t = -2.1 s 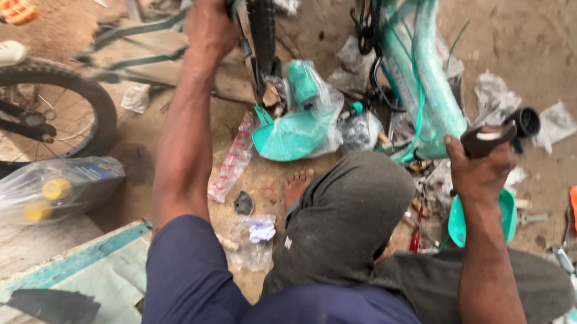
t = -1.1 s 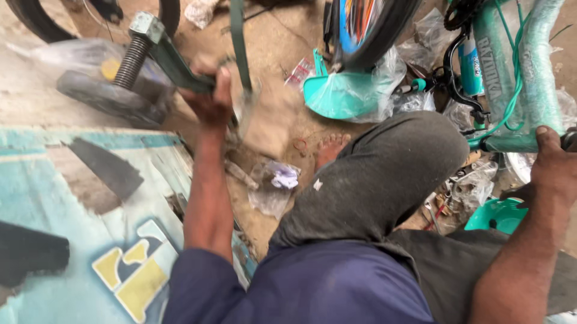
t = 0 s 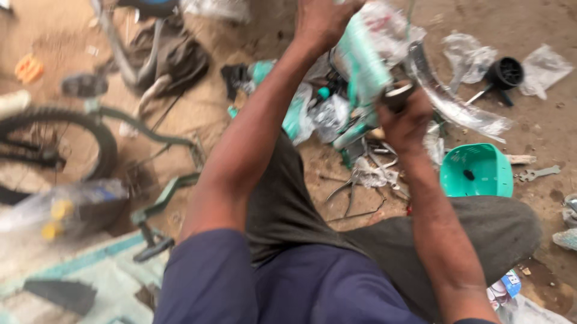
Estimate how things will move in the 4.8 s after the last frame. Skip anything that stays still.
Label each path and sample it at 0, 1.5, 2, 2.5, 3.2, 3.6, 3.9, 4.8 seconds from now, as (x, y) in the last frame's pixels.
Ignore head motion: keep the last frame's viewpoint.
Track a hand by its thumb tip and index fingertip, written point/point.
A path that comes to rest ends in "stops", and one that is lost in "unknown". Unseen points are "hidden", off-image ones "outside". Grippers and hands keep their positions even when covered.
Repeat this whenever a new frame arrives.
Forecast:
teal bicycle frame in plastic wrap: (362, 59) (176, 101) (160, 94) (151, 109) (152, 94) stops
large double open-ended wrench: (397, 95) (186, 133) (132, 125) (170, 93) (407, 120) (351, 163) stops
teal mudguard in plastic wrap: (444, 101) (444, 101) (444, 101) (444, 101) (444, 101) (444, 101) (435, 88) (410, 86)
right hand: (376, 100)/(397, 90) (214, 129)/(211, 110) (161, 132)/(155, 112) (230, 94)/(235, 87) (389, 152)/(398, 146) (401, 141)/(413, 132) (452, 118)/(456, 117) (369, 183)/(363, 168)

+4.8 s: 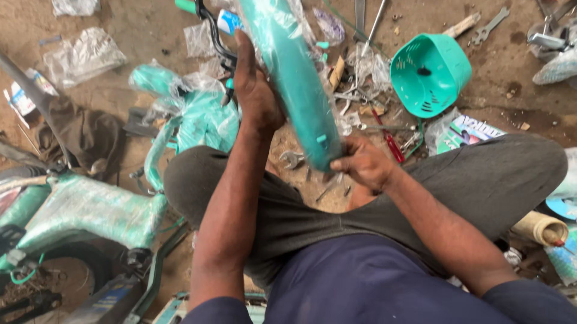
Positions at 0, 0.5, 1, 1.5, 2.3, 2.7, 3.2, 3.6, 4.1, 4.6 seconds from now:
large double open-ended wrench: (299, 160) (299, 160) (299, 160) (299, 160) (299, 160) (299, 160) (299, 160) (332, 136) (348, 102) (341, 104)
teal mudguard in plastic wrap: (293, 76) (293, 106) (301, 103) (314, 78) (295, 86) (305, 108) (321, 86) (309, 67) (331, 78) (327, 69)
left hand: (238, 36)/(271, 18) (264, 53)/(275, 58) (253, 41)/(271, 43) (314, 100)/(320, 82) (293, 78)/(286, 71) (296, 103)/(291, 93) (304, 120)/(292, 83) (296, 100)/(281, 78) (321, 91)/(305, 84) unknown
right hand: (334, 166)/(321, 154) (331, 172)/(317, 154) (343, 176)/(315, 139) (317, 151)/(360, 100) (369, 87)/(376, 79) (366, 119)/(362, 114) (387, 106)/(384, 98) (326, 147)/(320, 137) (339, 128)/(337, 122) (325, 137)/(325, 127)

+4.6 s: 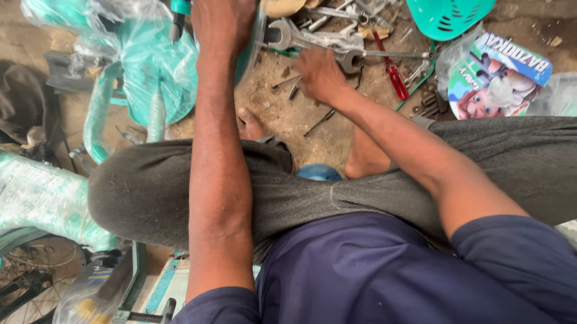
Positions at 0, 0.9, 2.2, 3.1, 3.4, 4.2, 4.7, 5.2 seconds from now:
large double open-ended wrench: (316, 45) (299, 104) stops
teal mudguard in plastic wrap: (270, 18) outside hidden hidden (238, 51) (249, 44) (233, 46) (239, 104)
small knotted clear plastic bag: (335, 40) (332, 65) (316, 60) outside (306, 74) (305, 68) stops
right hand: (304, 84)/(303, 71) (300, 79)/(290, 70) (330, 52)/(329, 45) (338, 57)/(338, 47) (334, 88)/(326, 77) outside outside (325, 95)/(329, 83)

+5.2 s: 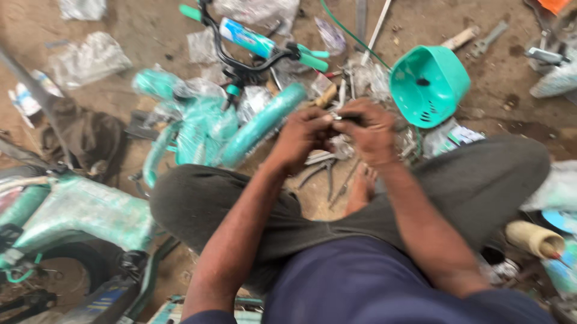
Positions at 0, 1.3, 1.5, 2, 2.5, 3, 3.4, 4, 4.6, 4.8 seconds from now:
teal mudguard in plastic wrap: (263, 124) (263, 124) (263, 124) (263, 124) (263, 124) (310, 59) (356, 74) (362, 82) (316, 102) (316, 102)
small silver bolt: (335, 117) (330, 111) (332, 111) (324, 112) (326, 109) (342, 77) (350, 70) (355, 73) (330, 93) (329, 90)
left hand: (329, 117)/(332, 126) (323, 111)/(326, 118) (321, 109)/(325, 116) (319, 113)/(322, 121) (308, 102)/(299, 104) (293, 109)/(285, 101) (320, 108)/(324, 91) (342, 101)/(343, 97) (257, 57)/(278, 51) (257, 56)/(277, 51)
right hand: (336, 122)/(340, 112) (335, 113)/(334, 106) (333, 112)/(332, 109) (330, 118)/(330, 112) (333, 104)/(332, 104) (341, 80)/(339, 73) (355, 76)/(357, 68) (362, 73)/(361, 70) (336, 92)/(334, 93) (337, 91)/(333, 92)

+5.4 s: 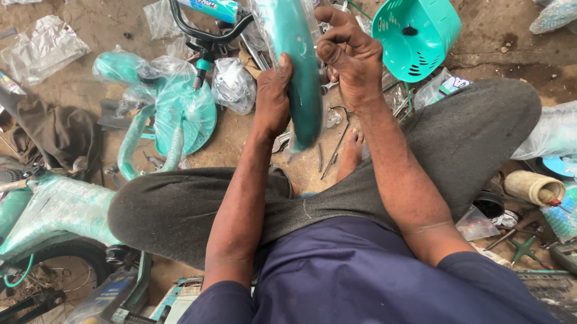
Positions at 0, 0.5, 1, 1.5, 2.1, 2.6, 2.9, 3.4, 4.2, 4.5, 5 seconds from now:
teal mudguard in plastic wrap: (298, 59) (299, 57) (302, 70) (226, 112) (243, 144) (229, 147) (231, 141) (236, 141) (230, 138) (245, 135) (248, 137)
left hand: (284, 56)/(312, 75) (305, 70)/(311, 57) (320, 84)/(317, 76) (309, 53)/(305, 39) (277, 131)/(285, 100) (278, 134)/(281, 98) (296, 131)/(291, 98) (291, 127)/(294, 102) (289, 122)/(293, 98) (297, 120)/(300, 95) (300, 119)/(303, 94)
right hand: (324, 50)/(323, 42) (314, 53)/(319, 45) (311, 51)/(319, 48) (350, 19)/(336, 28) (314, 106)/(312, 118) (369, 94)/(372, 87) (331, 130)/(333, 124) (330, 124)/(332, 117) (336, 123)/(336, 116) (336, 122)/(336, 115) (343, 127)/(342, 119)

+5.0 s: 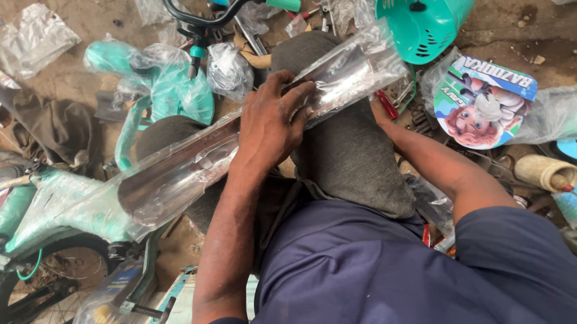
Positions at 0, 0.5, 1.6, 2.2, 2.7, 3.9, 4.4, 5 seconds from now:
teal mudguard in plastic wrap: (252, 133) (260, 129) (255, 147) (247, 148) (243, 143) (255, 142) (261, 141) (260, 138)
thin black stay rod with looped ends: hidden hidden hidden (363, 77) (392, 81) (400, 69) stops
left hand: (308, 110)/(311, 83) (311, 111)/(312, 82) (299, 116)/(295, 89) (305, 113)/(291, 98) (286, 115)/(287, 107) (301, 102)/(292, 102) (306, 103)/(297, 102) (306, 101)/(295, 101)
right hand: (352, 114)/(351, 106) (352, 106)/(350, 98) (525, 29)/(521, 27) (325, 88)/(314, 87) (324, 94)/(333, 85) (418, 91)/(412, 74) (329, 103)/(313, 99) (325, 113)/(323, 108)

